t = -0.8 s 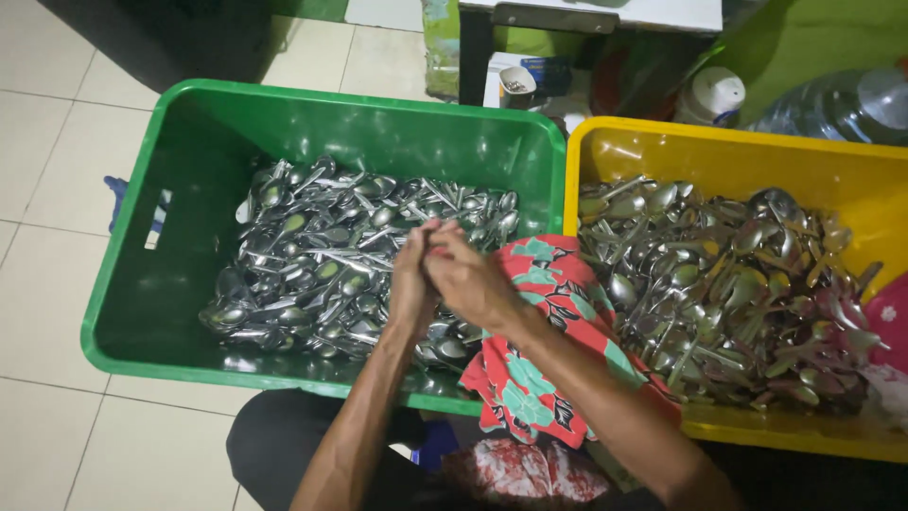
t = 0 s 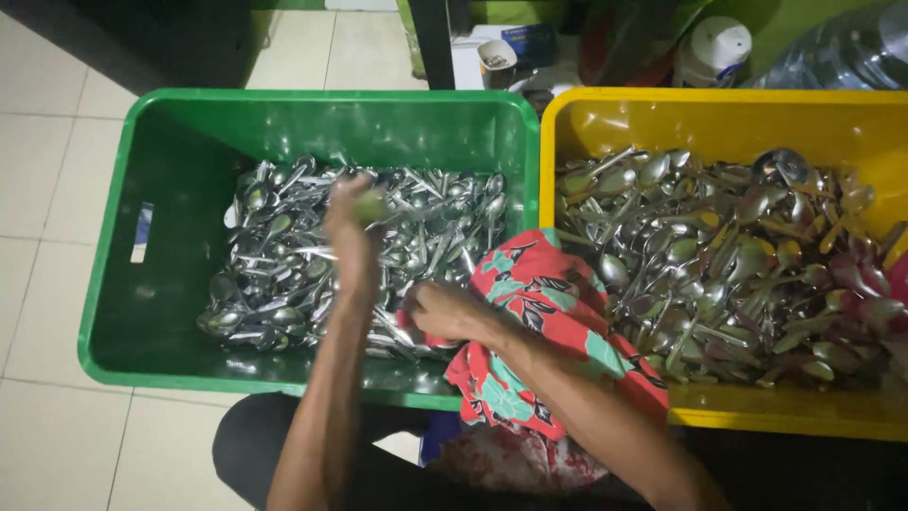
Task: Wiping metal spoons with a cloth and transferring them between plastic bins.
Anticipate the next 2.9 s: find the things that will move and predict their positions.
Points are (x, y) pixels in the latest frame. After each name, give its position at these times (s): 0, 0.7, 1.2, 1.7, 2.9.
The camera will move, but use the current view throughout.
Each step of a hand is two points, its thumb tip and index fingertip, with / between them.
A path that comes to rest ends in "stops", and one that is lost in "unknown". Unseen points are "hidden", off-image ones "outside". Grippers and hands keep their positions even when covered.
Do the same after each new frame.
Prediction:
red floral cloth: (546, 334) (557, 333) (557, 334) (553, 340) (521, 340)
metal spoon: hidden hidden hidden (337, 232) (383, 202)
left hand: (346, 186)/(371, 178) (418, 215)/(421, 212) (374, 197)/(371, 178) (347, 262)/(333, 240) (378, 254)/(391, 268)
right hand: (414, 310)/(419, 324) (430, 312)/(432, 322) (434, 306)/(435, 317) (431, 282)/(413, 267) (471, 227)/(465, 215)

